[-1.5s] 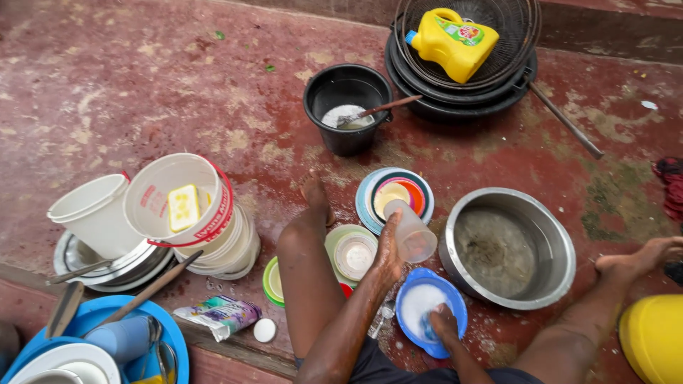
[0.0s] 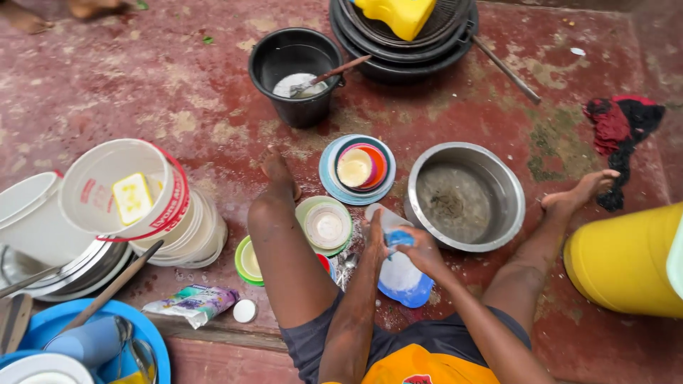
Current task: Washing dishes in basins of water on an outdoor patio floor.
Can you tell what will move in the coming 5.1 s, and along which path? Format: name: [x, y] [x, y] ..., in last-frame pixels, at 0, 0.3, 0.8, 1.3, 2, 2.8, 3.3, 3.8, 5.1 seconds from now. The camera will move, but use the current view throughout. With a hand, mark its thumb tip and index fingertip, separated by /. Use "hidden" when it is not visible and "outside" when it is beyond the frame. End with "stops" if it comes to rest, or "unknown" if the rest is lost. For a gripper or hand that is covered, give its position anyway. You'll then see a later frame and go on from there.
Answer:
translucent plastic cup: [388, 224] [390, 226] [399, 240] [398, 261] [401, 273] [400, 268] [395, 264] [399, 257] [400, 257]
left hand: [377, 208]/[375, 212] [383, 210]/[381, 217] [397, 219]/[378, 224] [398, 239]/[386, 245] [405, 256]/[384, 260] [405, 261]/[385, 263] [391, 261]/[381, 263] [403, 246]/[397, 257] [399, 236]/[387, 240]
right hand: [396, 249]/[395, 229] [400, 244]/[407, 227] [393, 261]/[385, 231] [389, 279]/[390, 265] [445, 288]/[457, 280] [573, 203]/[606, 210] [592, 141]/[631, 168] [582, 138]/[618, 173] [602, 146]/[631, 181]

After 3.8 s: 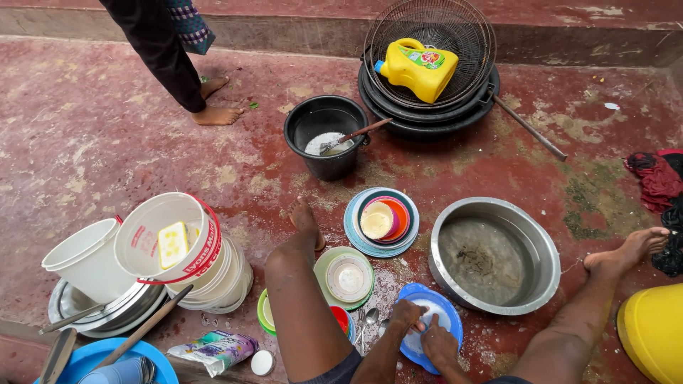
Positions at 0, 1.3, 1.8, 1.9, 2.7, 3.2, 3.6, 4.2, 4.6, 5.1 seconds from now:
translucent plastic cup: [425, 319] [425, 318] [430, 314] [427, 315] [430, 315] [424, 308] [432, 310] [436, 323] [434, 335] [443, 342]
blue scrubbing cloth: hidden hidden [424, 317] hidden hidden hidden hidden [435, 325] [447, 341] [459, 328]
left hand: [429, 307]/[423, 318] [425, 295]/[412, 299] [427, 291]/[424, 295] [422, 290]/[429, 296] [425, 305]/[429, 313] [435, 311]/[430, 316] [438, 301]/[420, 301] [426, 284]/[431, 292] [412, 290]/[428, 302] [433, 306]/[430, 316]
right hand: [615, 203]/[668, 241] [638, 211]/outside [638, 211]/[680, 253] [626, 214]/[678, 257] [596, 229]/[673, 238] [609, 209]/[679, 241] [654, 206]/outside [650, 208]/outside [447, 323]/[437, 317] [459, 309]/[459, 316]

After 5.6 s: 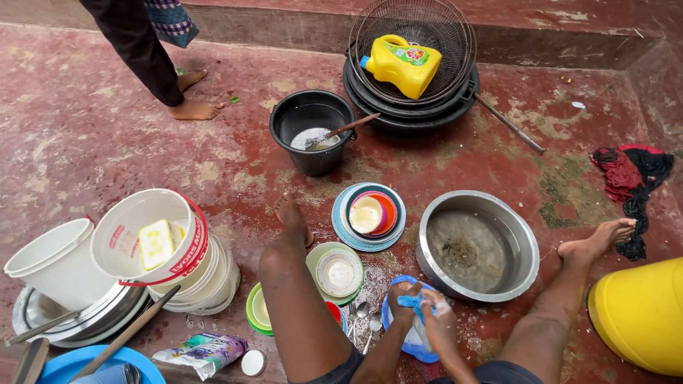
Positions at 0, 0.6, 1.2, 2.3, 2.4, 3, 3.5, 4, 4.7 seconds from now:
translucent plastic cup: [425, 306] [420, 317] [417, 310] [432, 296] [437, 302] [427, 312] [424, 317] [418, 313] [358, 218]
blue scrubbing cloth: [411, 304] [424, 319] [440, 321] [452, 308] [446, 319] [456, 318] [450, 322] [448, 325] [385, 348]
left hand: [417, 282]/[411, 295] [413, 278]/[410, 296] [414, 276]/[412, 284] [434, 312]/[433, 313] [436, 321]/[434, 323] [434, 319]/[432, 321] [420, 316]/[423, 312] [420, 313]/[416, 311] [349, 220]/[350, 222]
right hand: [422, 303]/[421, 293] [418, 313]/[420, 310] [430, 311]/[420, 307] [430, 286]/[429, 293] [439, 289]/[437, 291] [577, 209]/[636, 242] [580, 225]/[635, 241] [438, 313]/[437, 316] [458, 290]/[451, 291]

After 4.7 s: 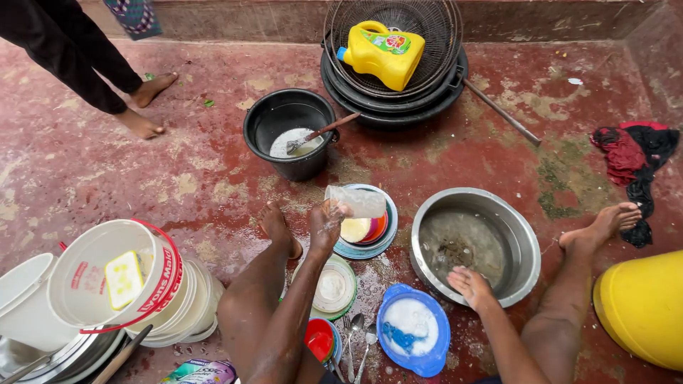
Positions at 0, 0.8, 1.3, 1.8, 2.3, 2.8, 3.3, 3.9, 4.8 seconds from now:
translucent plastic cup: [355, 203] [376, 208] [374, 218] [365, 229] [373, 221] [369, 222] [380, 224] [388, 208] [349, 212]
left hand: [347, 205]/[347, 208] [384, 198]/[380, 207] [369, 196]/[361, 188] [370, 211]/[370, 214] [374, 211]/[376, 211] [381, 215]/[359, 208] [389, 244]/[367, 217] [363, 205]/[355, 202] [322, 203]/[329, 205]
right hand: [462, 266]/[455, 267] [380, 217]/[378, 184] [398, 221]/[394, 214] [448, 246]/[444, 246] [368, 249]/[381, 213] [413, 251]/[412, 241] [447, 235]/[439, 237] [401, 231]/[393, 226] [448, 242]/[445, 242]

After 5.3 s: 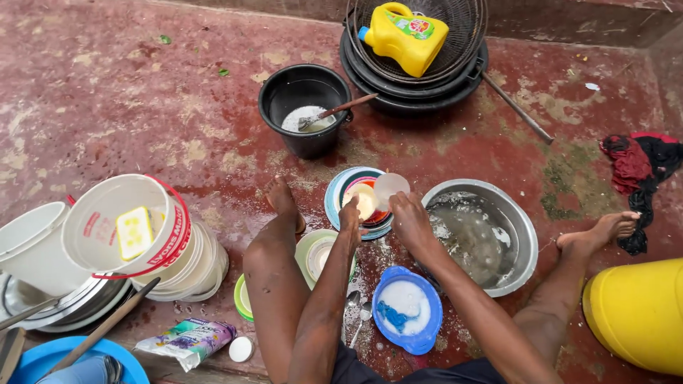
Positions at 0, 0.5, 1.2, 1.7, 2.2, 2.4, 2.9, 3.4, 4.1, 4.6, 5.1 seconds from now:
translucent plastic cup: [391, 191] [369, 236] [444, 194] [472, 268] [471, 261] [472, 263] [471, 263] [485, 233] [471, 231] stops
left hand: [356, 194]/[358, 201] [358, 192]/[363, 198] [373, 189]/[371, 191] [379, 189]/[378, 191] [396, 199]/[398, 203] [399, 201]/[398, 205] [402, 201]/[404, 207] [445, 223]/[437, 230] [452, 214]/[448, 220] [465, 209]/[466, 213] [470, 208]/[446, 211]
right hand: [395, 212]/[391, 208] [374, 219]/[383, 225] [470, 192]/[461, 199] [481, 263]/[485, 270] [453, 278]/[461, 270] [457, 273]/[465, 269] [454, 265]/[463, 264] [483, 243]/[486, 245] [527, 222]/[516, 219] [476, 243]/[494, 219] [513, 248]/[502, 238]

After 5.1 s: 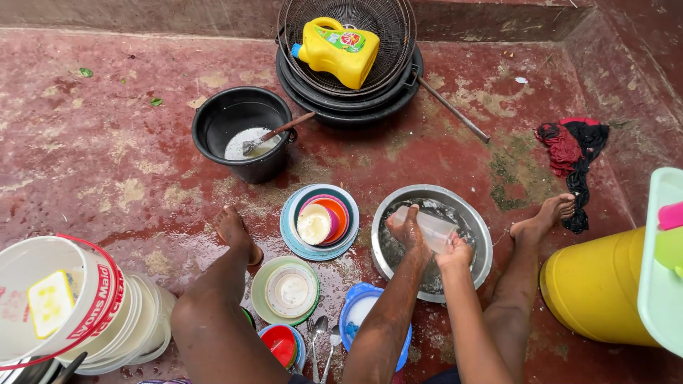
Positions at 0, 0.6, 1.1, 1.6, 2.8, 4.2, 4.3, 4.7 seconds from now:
translucent plastic cup: [426, 229] [434, 228] [425, 236] [419, 234] [428, 222] [441, 213] [450, 209] [473, 201]
left hand: [416, 207]/[396, 211] [419, 209]/[430, 215] [411, 214]/[395, 226] [402, 216]/[413, 215] [402, 213]/[413, 214] [445, 213]/[444, 196] [454, 206]/[450, 193] [427, 224]/[422, 201]
right hand: [464, 237]/[452, 229] [426, 245]/[427, 233] [461, 233]/[453, 232] [435, 221]/[429, 218] [443, 206]/[437, 203] [452, 196]/[450, 181] [452, 211]/[456, 176] [457, 211]/[500, 180]

